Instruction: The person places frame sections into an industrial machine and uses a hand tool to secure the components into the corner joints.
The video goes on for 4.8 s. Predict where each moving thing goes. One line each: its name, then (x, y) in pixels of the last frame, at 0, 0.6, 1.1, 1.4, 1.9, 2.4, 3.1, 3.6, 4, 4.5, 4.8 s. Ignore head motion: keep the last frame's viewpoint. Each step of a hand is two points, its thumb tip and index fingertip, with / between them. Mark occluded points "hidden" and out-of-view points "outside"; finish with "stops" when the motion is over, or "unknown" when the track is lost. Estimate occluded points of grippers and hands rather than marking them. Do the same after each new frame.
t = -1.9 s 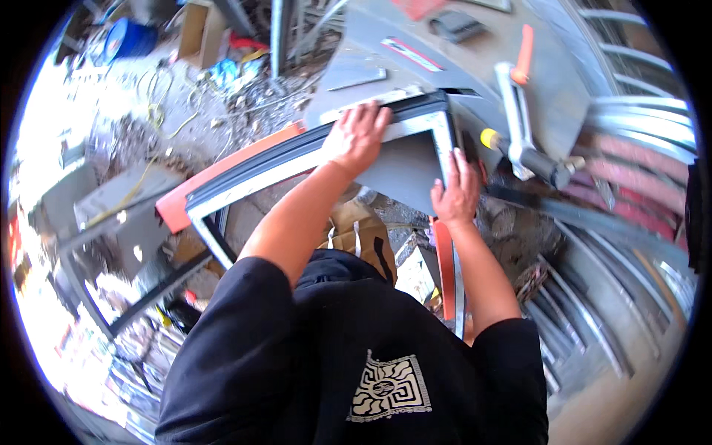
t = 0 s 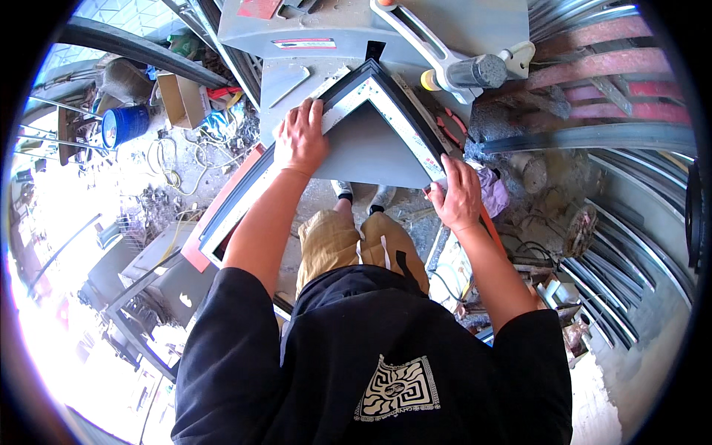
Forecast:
black window frame with white protective film: (369, 82) (365, 80) (356, 78) (356, 77) (355, 84) (361, 84) (356, 85) (358, 81) (360, 83) (366, 80) (369, 78)
left hand: (319, 132)/(319, 97) (307, 125)/(311, 94) (293, 119)/(295, 90) (288, 117)/(291, 89) (288, 121)/(294, 91) (289, 119)/(297, 90) (294, 118)/(299, 90) (296, 123)/(304, 93) (299, 127)/(308, 95) (306, 130)/(314, 96) (309, 129)/(316, 97)
right hand: (434, 181)/(445, 152) (459, 172)/(467, 160) (455, 222)/(476, 206) (454, 231)/(473, 211) (452, 238)/(469, 217) (455, 237)/(471, 218) (457, 235)/(473, 215) (451, 230)/(469, 203) (451, 222)/(465, 186) (455, 222)/(467, 186) (457, 222)/(469, 185)

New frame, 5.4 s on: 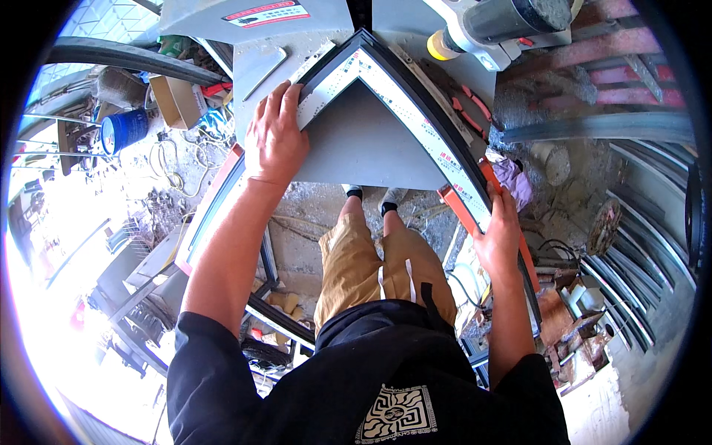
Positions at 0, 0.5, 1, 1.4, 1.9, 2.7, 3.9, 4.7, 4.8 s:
black window frame with white protective film: (360, 55) (363, 57) (367, 57) (366, 61) (366, 59) (364, 77) (369, 58) stops
silver L-shaped hex key: (266, 73) (266, 73) (266, 73) (266, 73) (266, 73) (243, 86) (267, 94) stops
left hand: (292, 122)/(297, 83) (293, 119)/(298, 83) (297, 124)/(300, 83) (295, 123)/(301, 86) (306, 120)/(303, 91) (332, 112)/(329, 86) (337, 97)/(326, 79) stops
right hand: (479, 226)/(493, 182) (479, 225)/(494, 182) (466, 203)/(487, 163) (434, 162)/(467, 124) (300, 92)/(300, 81) (256, 83)/(247, 73) (261, 78)/(265, 74) (261, 89)/(267, 82) (263, 87)/(268, 81)

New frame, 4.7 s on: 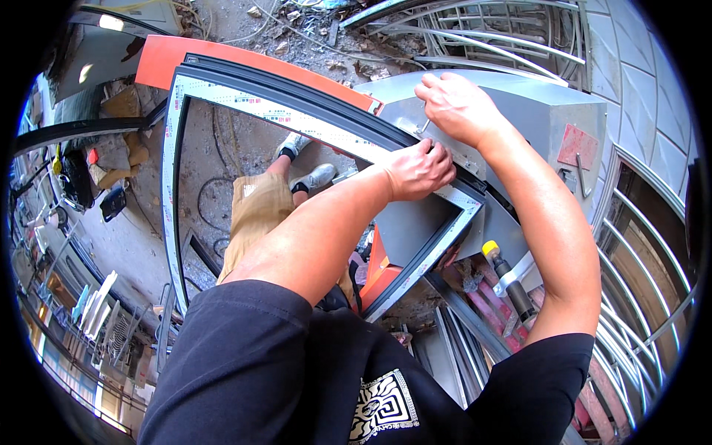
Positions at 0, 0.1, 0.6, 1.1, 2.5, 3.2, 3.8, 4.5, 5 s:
silver L-shaped hex key: (427, 121) (428, 121) (436, 131) (430, 122) (432, 141) (433, 140) (434, 141) (444, 146) (437, 140)
left hand: (436, 177)/(445, 163) (436, 176)/(446, 162) (436, 177)/(445, 164) (436, 178)/(446, 164) (427, 180)/(428, 171) (435, 179)/(439, 169) (433, 179)/(439, 173) (436, 177)/(445, 165) (435, 176)/(447, 164)
right hand: (433, 109)/(438, 111) (435, 110)/(438, 111) (442, 132)/(446, 128) (434, 126)/(434, 116) (441, 144)/(444, 138) (445, 135)/(452, 156) (446, 139)/(439, 163) (455, 159)/(462, 150) (455, 147)/(459, 144)

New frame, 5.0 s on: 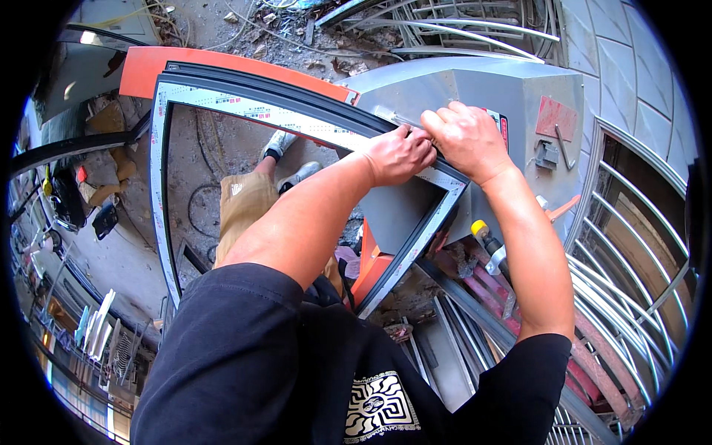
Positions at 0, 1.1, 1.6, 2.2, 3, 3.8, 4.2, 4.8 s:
black window frame with white protective film: (457, 185) (457, 183) (456, 184) (452, 182) (450, 178) (444, 166) (443, 163) (440, 157)
silver L-shaped hex key: (414, 123) (473, 170) (467, 168) (462, 160) (438, 197) (432, 258) (432, 257) (433, 251)
left hand: (417, 161)/(428, 148) (412, 158)/(426, 143) (410, 157)/(425, 142) (410, 157)/(425, 143) (397, 148)/(421, 138) (385, 135)/(419, 128) (385, 132)/(417, 126) (382, 128)/(418, 123)
right hand: (433, 129)/(436, 126) (473, 163)/(483, 171) (468, 168)/(476, 175) (468, 160)/(473, 176) (446, 210)/(450, 220) (436, 264)/(439, 269) (433, 262)/(436, 266) (434, 255)/(438, 260)

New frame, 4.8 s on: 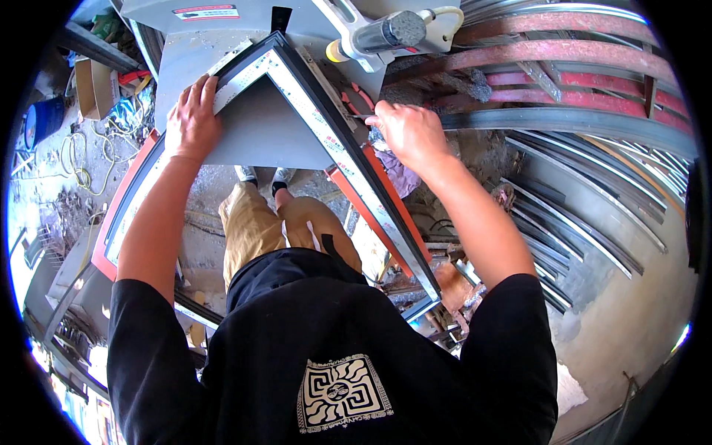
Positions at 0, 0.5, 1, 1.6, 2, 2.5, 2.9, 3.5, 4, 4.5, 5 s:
black window frame with white protective film: (271, 56) (271, 56) (274, 55) (277, 54) (278, 55) (282, 55) (281, 56) (282, 56) (288, 57) stops
silver L-shaped hex key: (364, 117) (367, 121) (364, 122) (360, 121) (324, 69) (328, 67) (327, 63) (323, 58) (332, 60) (333, 60) (324, 78)
left hand: (208, 107)/(215, 73) (208, 110)/(214, 73) (210, 110)/(216, 71) (211, 103)/(218, 73) (215, 103)/(220, 73) (219, 105)/(222, 73) (219, 105)/(223, 72) (219, 102)/(224, 73) (227, 100)/(231, 73) (232, 98)/(235, 72) (226, 101)/(230, 74)
right hand: (368, 119)/(384, 117) (366, 123)/(377, 136) (368, 121)/(381, 136) (366, 123)/(377, 140) (338, 80)/(348, 87) (334, 68)/(348, 81) (331, 61)/(346, 78) (326, 51)/(340, 68) (340, 47)/(346, 75) (346, 41)/(353, 68) (325, 79)/(335, 75)

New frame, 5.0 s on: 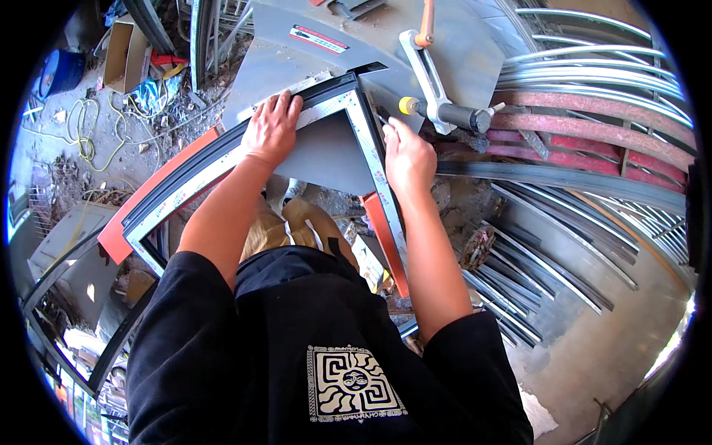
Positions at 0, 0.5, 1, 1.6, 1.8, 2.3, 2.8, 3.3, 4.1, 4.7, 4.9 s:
black window frame with white protective film: (350, 95) (336, 90) (331, 89) (330, 87) (328, 86) (330, 85) stops
silver L-shaped hex key: (385, 123) (412, 175) (400, 158) (413, 146) (406, 161) (392, 159) (390, 154) (390, 157) (393, 161) stops
red-and-black handled pliers: (397, 144) (397, 144) (393, 139) (406, 121) stops
left hand: (286, 117)/(296, 94) (270, 124)/(285, 91) (267, 124)/(282, 92) stops
right hand: (387, 125)/(392, 122) (422, 152)/(418, 149) (392, 150)/(405, 131) (415, 143)/(418, 129) (408, 160)/(408, 154) (397, 159)/(395, 154) (398, 154)/(395, 149) (395, 157)/(394, 153) (390, 159)/(399, 158) (395, 158)/(397, 156) (397, 157)/(399, 156)

